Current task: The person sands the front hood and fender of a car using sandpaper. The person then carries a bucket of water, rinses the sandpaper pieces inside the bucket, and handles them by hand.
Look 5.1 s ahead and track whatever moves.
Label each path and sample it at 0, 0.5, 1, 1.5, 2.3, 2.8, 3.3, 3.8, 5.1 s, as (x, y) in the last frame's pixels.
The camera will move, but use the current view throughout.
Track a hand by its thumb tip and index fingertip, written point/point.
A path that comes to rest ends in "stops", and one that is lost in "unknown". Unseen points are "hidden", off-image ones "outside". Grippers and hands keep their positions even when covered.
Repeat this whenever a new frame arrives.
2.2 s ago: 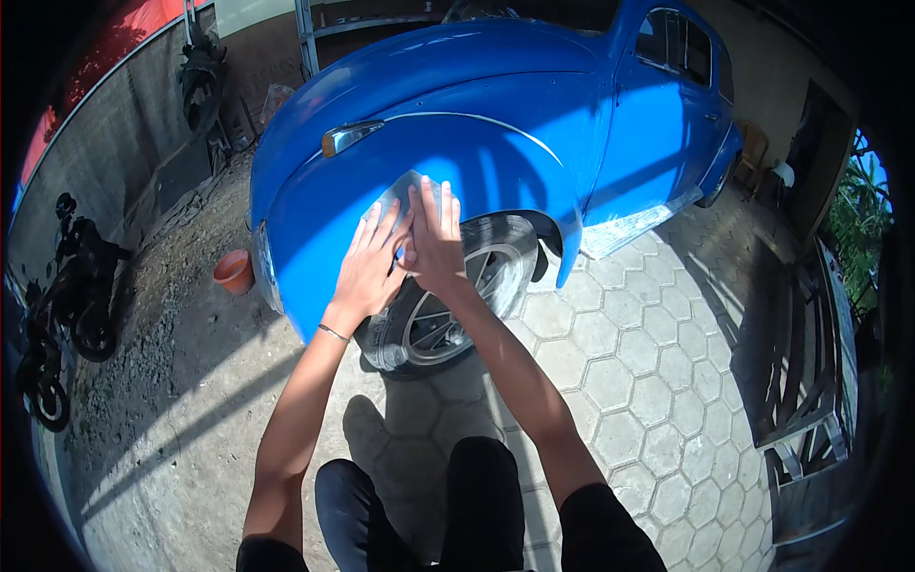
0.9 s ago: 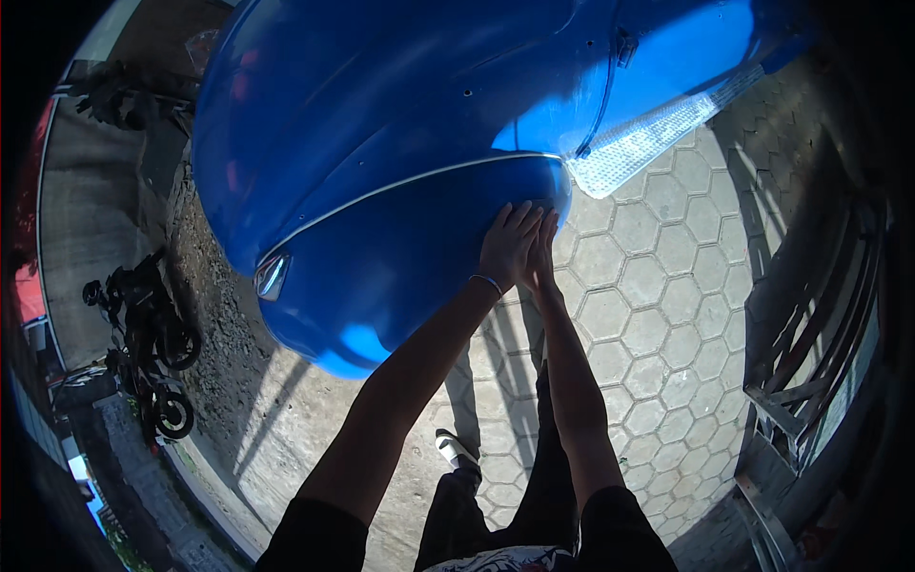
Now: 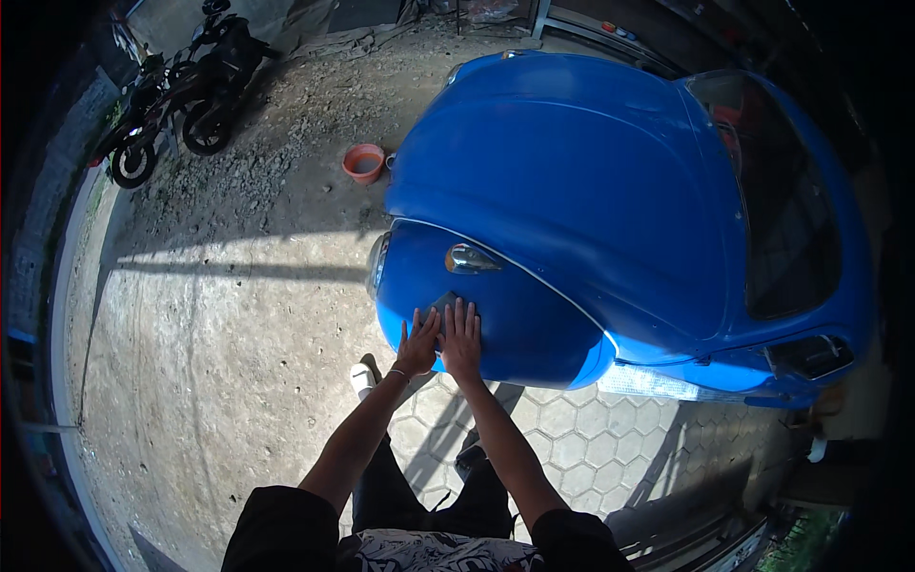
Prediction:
gray and blue sanding cloth: (445, 310) (445, 268) (483, 307) (419, 277) (391, 206) (379, 160) (374, 141) (431, 164) (421, 196)
left hand: (434, 343)/(439, 313) (436, 303)/(445, 270) (462, 342)/(476, 313) (404, 297)/(415, 283) (360, 214)/(371, 202) (357, 157)/(375, 142) (367, 134)/(385, 128) (405, 136)/(420, 137) (405, 189)/(427, 191)
right hand: (435, 336)/(446, 305) (443, 291)/(444, 267) (470, 334)/(478, 305) (416, 299)/(413, 277) (384, 214)/(395, 213) (394, 168)/(394, 163) (375, 138)/(380, 141) (422, 164)/(441, 175) (411, 199)/(429, 201)

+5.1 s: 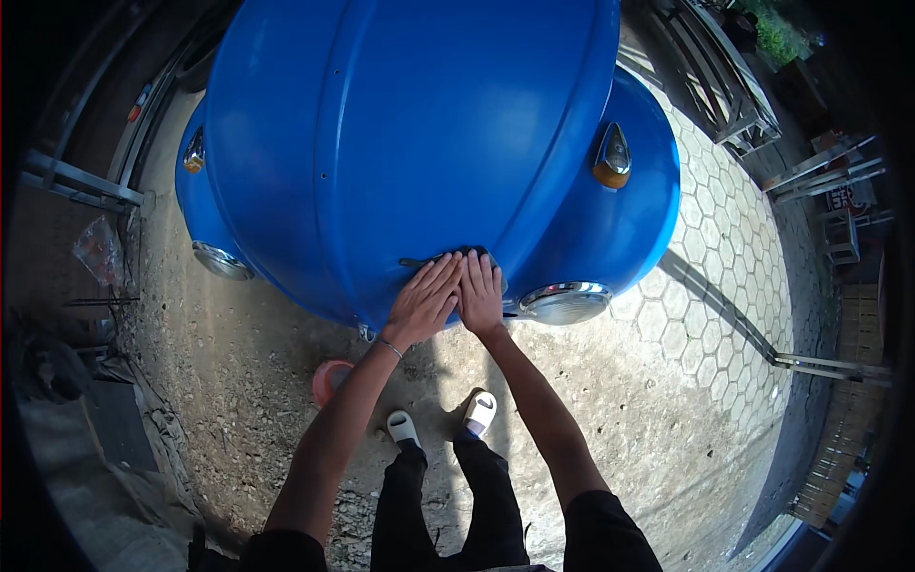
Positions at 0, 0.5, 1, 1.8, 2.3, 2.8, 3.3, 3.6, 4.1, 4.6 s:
gray and blue sanding cloth: (460, 266) (398, 214) (395, 214) (490, 195) (425, 300) (428, 300) (495, 255) (421, 285) (394, 264) (365, 227)
left hand: (457, 291)/(463, 253) (394, 237)/(366, 193) (398, 233)/(369, 181) (515, 228)/(499, 169) (439, 324)/(418, 291) (441, 326)/(411, 294) (512, 297)/(513, 255) (440, 316)/(420, 281) (409, 283)/(375, 247) (369, 244)/(340, 204)
right hand: (454, 286)/(462, 256) (379, 229)/(371, 193) (388, 216)/(375, 185) (491, 200)/(508, 172) (426, 303)/(423, 287) (425, 308)/(410, 295) (488, 263)/(514, 246) (424, 289)/(427, 272) (391, 269)/(381, 249) (362, 226)/(344, 200)

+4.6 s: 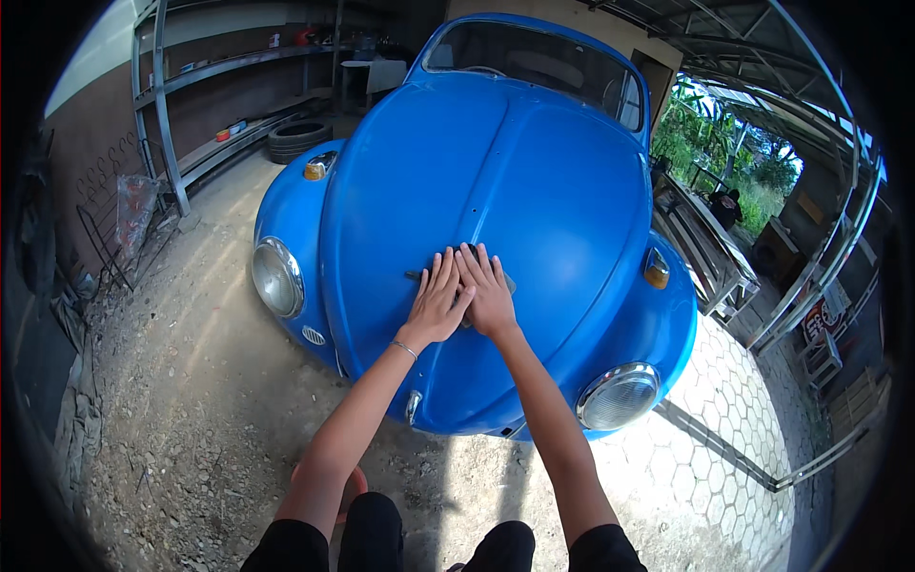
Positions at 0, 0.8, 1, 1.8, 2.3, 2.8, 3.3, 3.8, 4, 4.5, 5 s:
gray and blue sanding cloth: (469, 283) (457, 205) (459, 172) (472, 141) (500, 168) (534, 134) (528, 141) (511, 154) (505, 130) (489, 109) (485, 116)
left hand: (474, 292)/(454, 255) (457, 231)/(460, 199) (457, 193)/(461, 164) (469, 152)/(474, 134) (500, 184)/(511, 166) (531, 144)/(540, 133) (526, 154)/(535, 139) (509, 170)/(517, 151) (506, 143)/(509, 128) (492, 117)/(490, 107) (491, 125)/(487, 114)
right hand: (461, 286)/(460, 252) (462, 217)/(465, 189) (463, 177)/(465, 154) (475, 148)/(476, 135) (507, 181)/(513, 165) (534, 142)/(543, 132) (532, 148)/(537, 139) (514, 163)/(520, 150) (510, 134)/(512, 125) (489, 109)/(491, 103) (490, 115)/(489, 109)

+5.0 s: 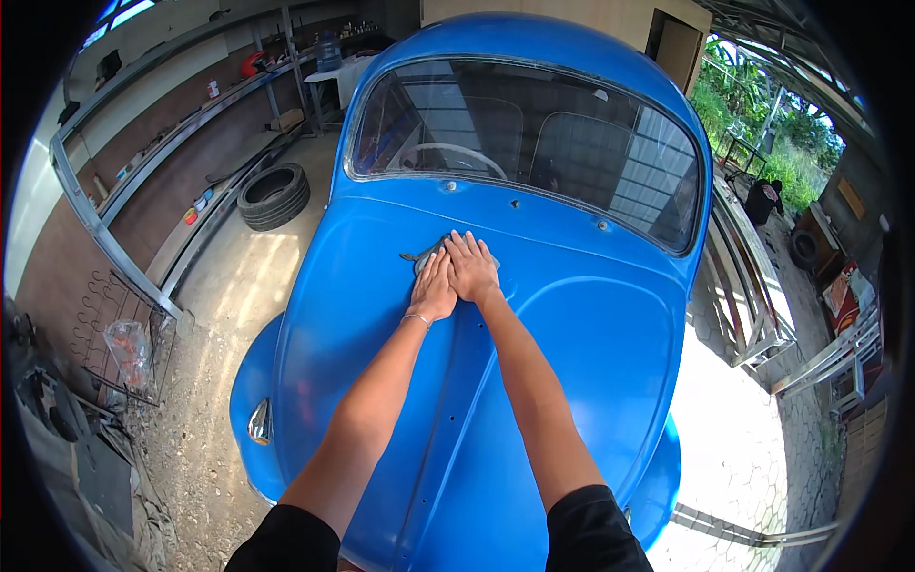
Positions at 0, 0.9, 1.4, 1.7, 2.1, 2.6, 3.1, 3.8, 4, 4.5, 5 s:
gray and blue sanding cloth: (446, 260) (420, 475) outside outside outside (400, 571) outside outside (230, 560) (186, 451) (196, 324)
orange plastic bucket: outside outside outside outside outside outside outside outside (195, 548) (162, 436) (176, 311)
left hand: (454, 280)/(450, 252) (432, 496)/(430, 469) outside outside outside outside outside outside (186, 568)/(180, 555) (147, 455)/(147, 445) (157, 327)/(160, 319)
right hand: (451, 264)/(452, 241) (433, 484)/(426, 461) outside/(388, 569) outside outside (390, 565)/(384, 555) outside outside/(244, 565) (220, 545)/(217, 540) (182, 436)/(180, 435) (198, 312)/(196, 307)

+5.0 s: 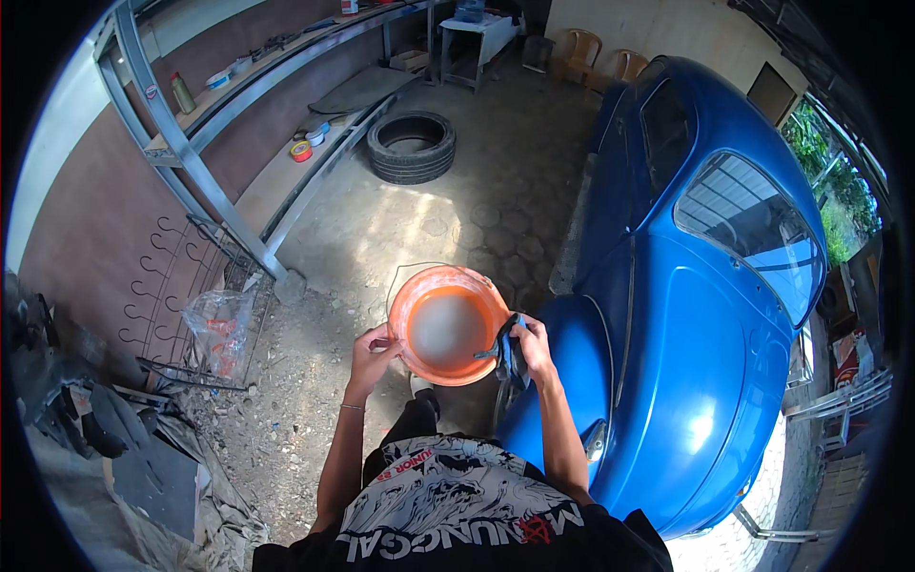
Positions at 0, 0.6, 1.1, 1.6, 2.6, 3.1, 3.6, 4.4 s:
gray and blue sanding cloth: (508, 350) (528, 208) (551, 138) (564, 112) (555, 115) (546, 138) (542, 142) (521, 62)
orange plastic bucket: (448, 325) (488, 173) (519, 112) (542, 92) (540, 104) (531, 129) (527, 135) (527, 117)
left hand: (401, 346)/(400, 332) (451, 180)/(452, 173) (489, 112)/(489, 110) (517, 90)/(517, 88) (524, 99)/(523, 98) (518, 126)/(515, 125) (513, 132)/(510, 131) (518, 57)/(514, 58)
right hand: (511, 334)/(501, 326) (535, 194)/(530, 189) (555, 129)/(552, 128) (568, 105)/(568, 108) (557, 112)/(557, 114) (548, 135)/(547, 136) (544, 138)/(545, 140) (526, 60)/(525, 61)

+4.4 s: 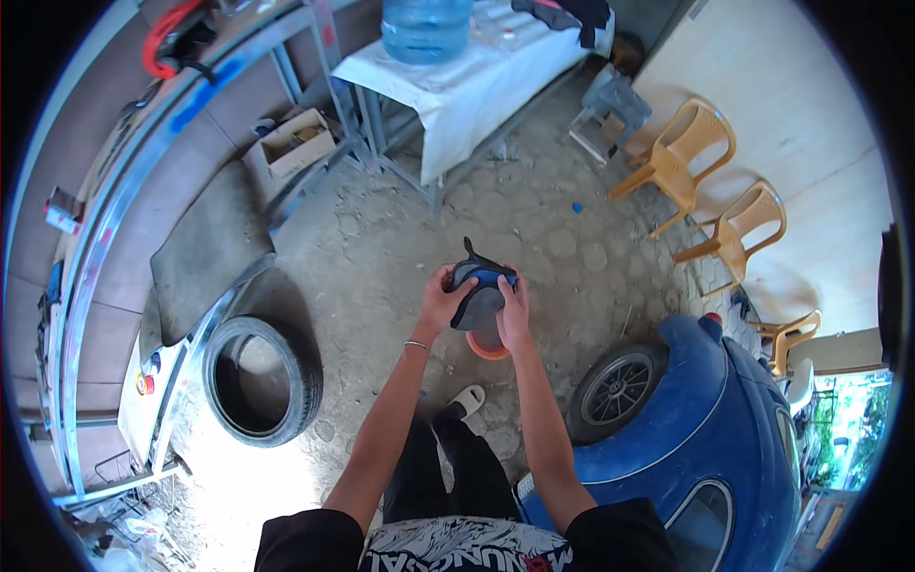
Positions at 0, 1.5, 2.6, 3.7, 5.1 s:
gray and blue sanding cloth: (479, 290) (123, 448) (79, 386) (67, 322) (56, 319)
left hand: (472, 279)/(465, 269) (116, 461)/(112, 454) (74, 385)/(72, 380) (67, 334)/(66, 324) (265, 441)/(269, 437)
right hand: (498, 285)/(504, 269) (122, 452)/(124, 444) (70, 374)/(67, 358) (66, 313)/(65, 306) (332, 515)/(335, 510)

